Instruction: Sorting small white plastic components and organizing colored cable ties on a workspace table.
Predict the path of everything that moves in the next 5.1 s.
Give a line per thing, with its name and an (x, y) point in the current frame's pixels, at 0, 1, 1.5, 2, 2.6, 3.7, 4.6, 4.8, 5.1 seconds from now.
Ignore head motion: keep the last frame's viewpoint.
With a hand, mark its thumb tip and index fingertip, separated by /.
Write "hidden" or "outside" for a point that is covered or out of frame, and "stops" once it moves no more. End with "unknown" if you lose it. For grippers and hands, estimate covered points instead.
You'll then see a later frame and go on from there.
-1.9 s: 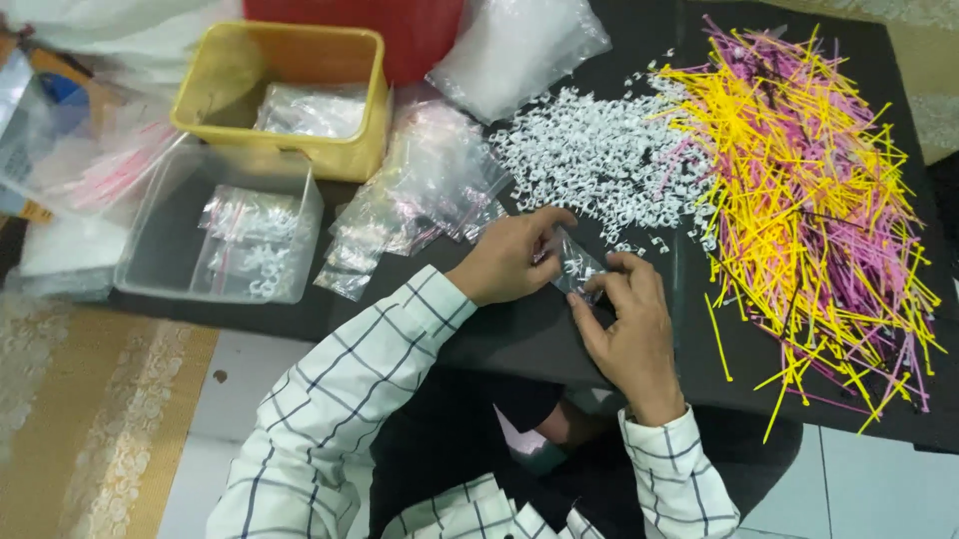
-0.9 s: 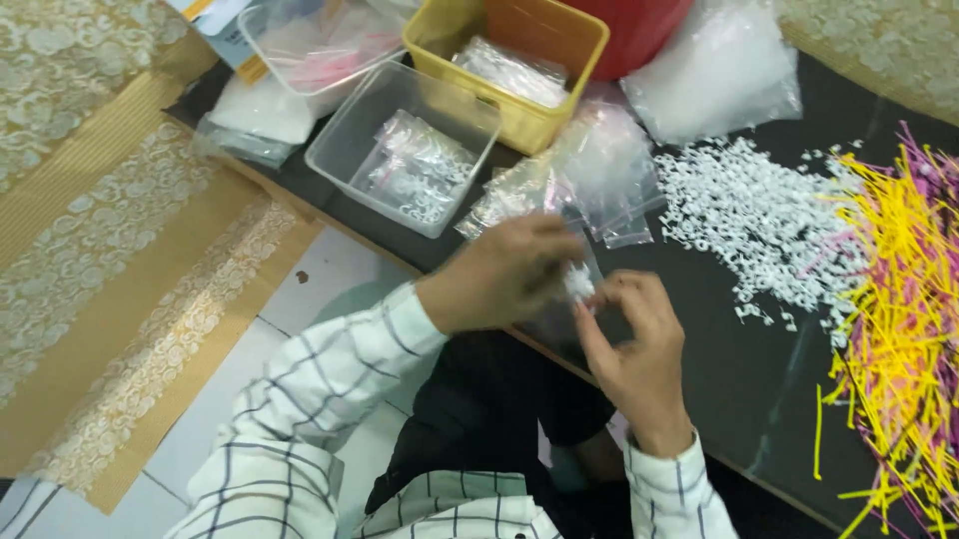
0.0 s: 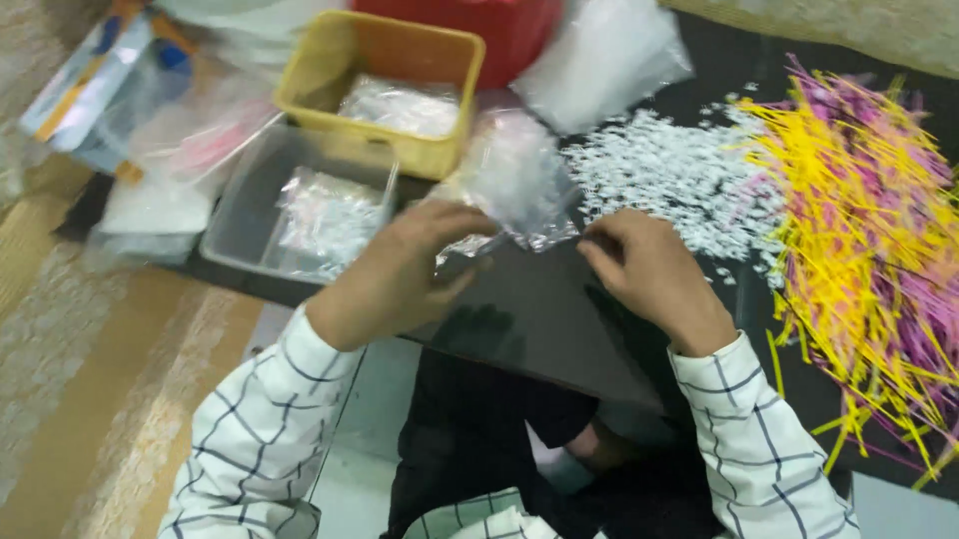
pile of small white plastic clips: (677, 180) (693, 169) (681, 165) (690, 166) (694, 182) (679, 170) (680, 160) stops
left hand: (472, 272)/(500, 232) (667, 250)/(671, 205) (664, 201)/(668, 156) (666, 198)/(667, 189) (645, 217)/(631, 236) (652, 212)/(658, 186) (644, 211)/(652, 178) (642, 202)/(649, 165) (641, 213)/(643, 176)
right hand: (583, 246)/(583, 237) (678, 235)/(697, 202) (667, 178)/(674, 150) (703, 164)/(702, 172) (694, 214)/(704, 257) (673, 205)/(678, 191) (659, 161)/(672, 141) (664, 169)/(674, 148) (650, 187)/(665, 164)

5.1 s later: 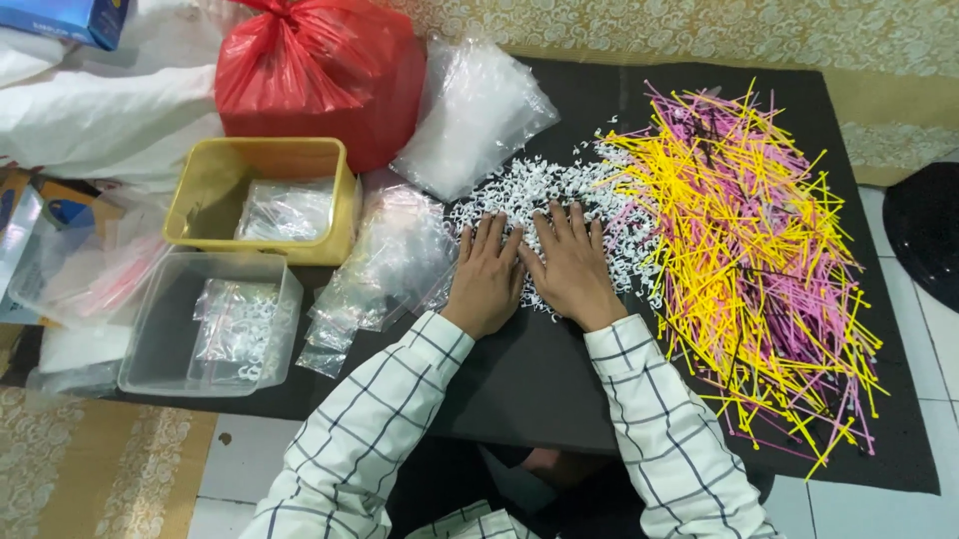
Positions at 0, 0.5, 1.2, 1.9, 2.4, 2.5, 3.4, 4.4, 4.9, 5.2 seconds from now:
pile of small white plastic clips: (545, 214) (545, 219) (537, 220) (547, 228) (537, 233) (537, 233) (537, 233) (549, 222) (562, 232) (544, 231)
long empty clear plastic bag: hidden hidden hidden (475, 116) (542, 119) (570, 112) (468, 118) (476, 135) stops
left hand: (524, 265)/(521, 230) (519, 259)/(509, 223) (517, 260)/(508, 225) (459, 197)/(458, 186) (461, 165)/(468, 156) (468, 166)/(479, 161) (415, 165)/(403, 147) (533, 247)/(536, 231) (564, 258)/(574, 252) (660, 296)/(671, 290)
right hand: (519, 246)/(536, 218) (509, 232)/(520, 201) (511, 254)/(536, 218) (538, 236)/(548, 222) (538, 230)/(543, 216) (548, 221)/(558, 199) (596, 195)/(585, 191) (559, 256)/(563, 238) (640, 308)/(648, 293) (726, 348)/(741, 339)

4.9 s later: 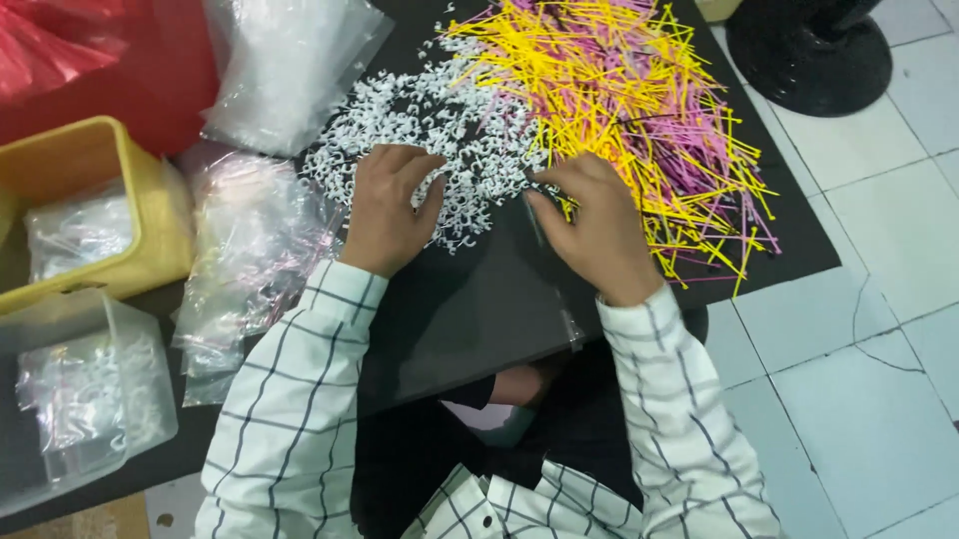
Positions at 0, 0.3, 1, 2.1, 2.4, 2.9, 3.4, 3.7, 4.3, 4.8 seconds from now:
pile of small white plastic clips: (424, 147) (402, 152) stops
small bunch of yellow cable ties: hidden hidden hidden (588, 156) (604, 133) (591, 191) (561, 173) (564, 171) (516, 154) (493, 131)
left hand: (437, 176)/(445, 164) (547, 180)/(556, 169) (548, 174)/(558, 166) (549, 154)/(560, 136) (560, 165)/(564, 161) (581, 179)/(592, 171) (553, 171)/(561, 162) (550, 160)/(558, 154) (507, 132)/(535, 132) (500, 142)/(522, 138)
right hand: (531, 198)/(533, 180) (625, 208)/(637, 194) (604, 253)/(615, 244) (598, 147)/(592, 143) (625, 108)/(624, 105) (643, 98)/(642, 97) (623, 130)/(620, 104) (583, 173)/(589, 172) (567, 162)/(561, 159) (576, 136)/(570, 114)

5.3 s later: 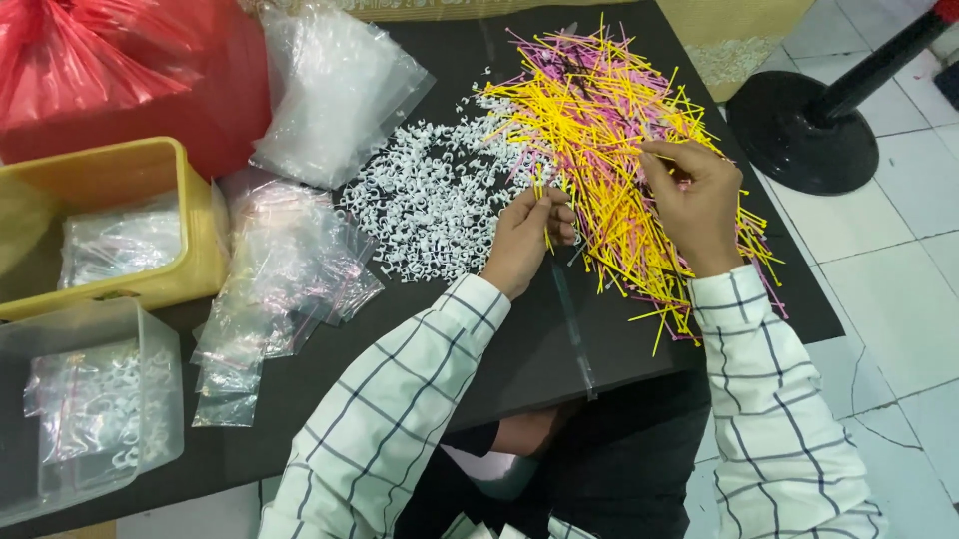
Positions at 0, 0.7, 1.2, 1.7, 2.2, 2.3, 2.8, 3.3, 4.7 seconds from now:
small bunch of yellow cable ties: (542, 207) (567, 220) (574, 216) (571, 216) (575, 216) (575, 214) (569, 215) (566, 201) (557, 195)
left hand: (544, 199)/(567, 200) (567, 197)/(588, 190) (577, 204)/(597, 195) (569, 201)/(591, 195) (573, 202)/(593, 196) (573, 201)/(592, 197) (569, 202)/(591, 207) (563, 212)/(580, 226) (558, 207)/(572, 217)
right hand: (641, 153)/(639, 145) (596, 228)/(597, 216) (589, 233)/(580, 242) (588, 239)/(575, 252) (592, 237)/(580, 254) (590, 238)/(578, 254) (585, 241)/(576, 254) (595, 202)/(592, 180) (644, 152)/(644, 148)

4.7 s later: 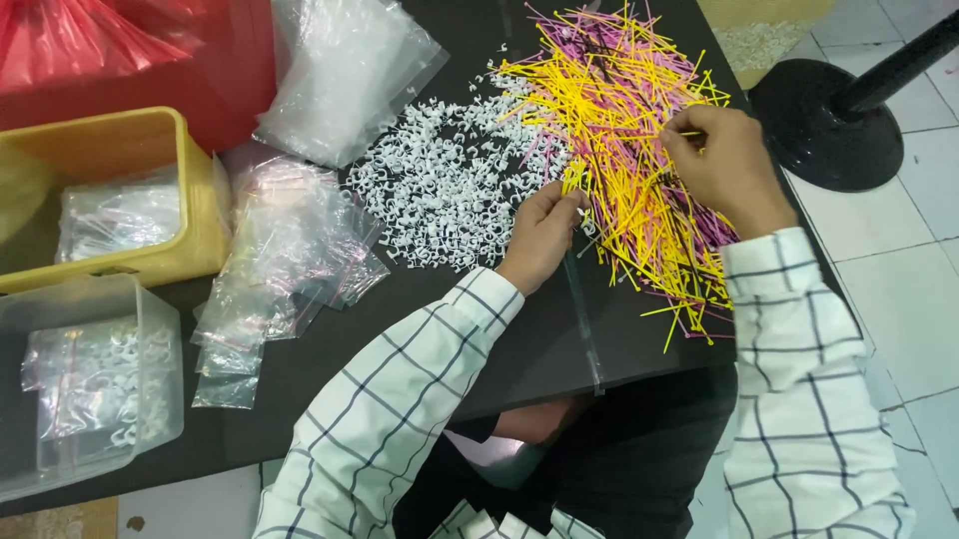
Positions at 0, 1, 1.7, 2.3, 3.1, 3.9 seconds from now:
left hand: (573, 195)/(588, 206) (595, 183)/(592, 201) (606, 195)/(611, 196) (611, 199)/(612, 195) (583, 180)/(601, 156) (574, 191)/(594, 183)
right hand: (666, 139)/(666, 135) (679, 204)/(669, 194) (624, 208)/(615, 194) (612, 217)/(590, 237) (638, 209)/(617, 225) (634, 222)/(611, 236)

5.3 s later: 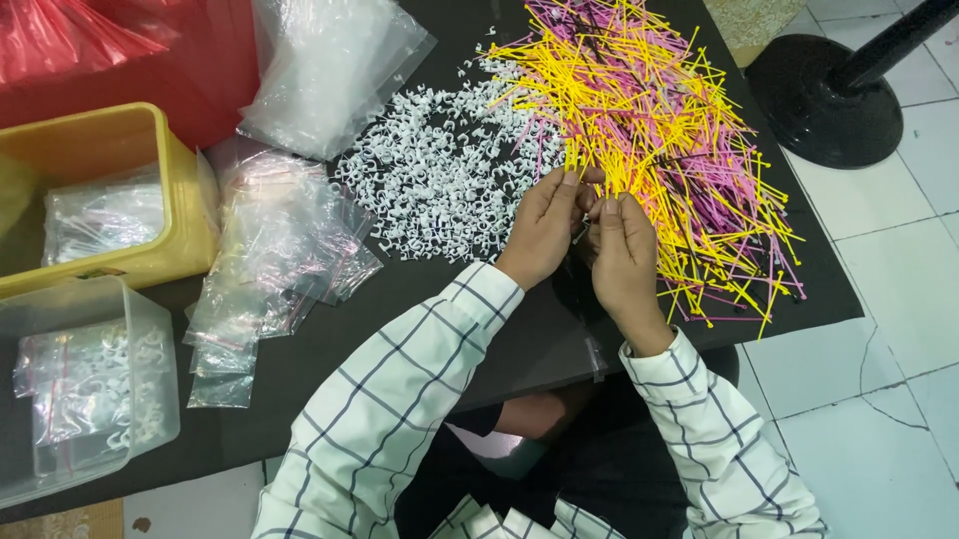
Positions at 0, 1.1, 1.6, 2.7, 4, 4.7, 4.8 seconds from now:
small bunch of yellow cable ties: (578, 174) (574, 171) (579, 171) (581, 181) (601, 194) stops
left hand: (571, 169)/(604, 180) (563, 172)/(595, 182) (569, 171)/(595, 185) (581, 174)/(598, 203) (603, 206)/(607, 224) stops
right hand: (612, 201)/(588, 220) (615, 205)/(590, 224) (611, 205)/(586, 226) (612, 206)/(602, 224) (610, 194)/(608, 198) (612, 191)/(612, 187) (612, 186)/(611, 188)

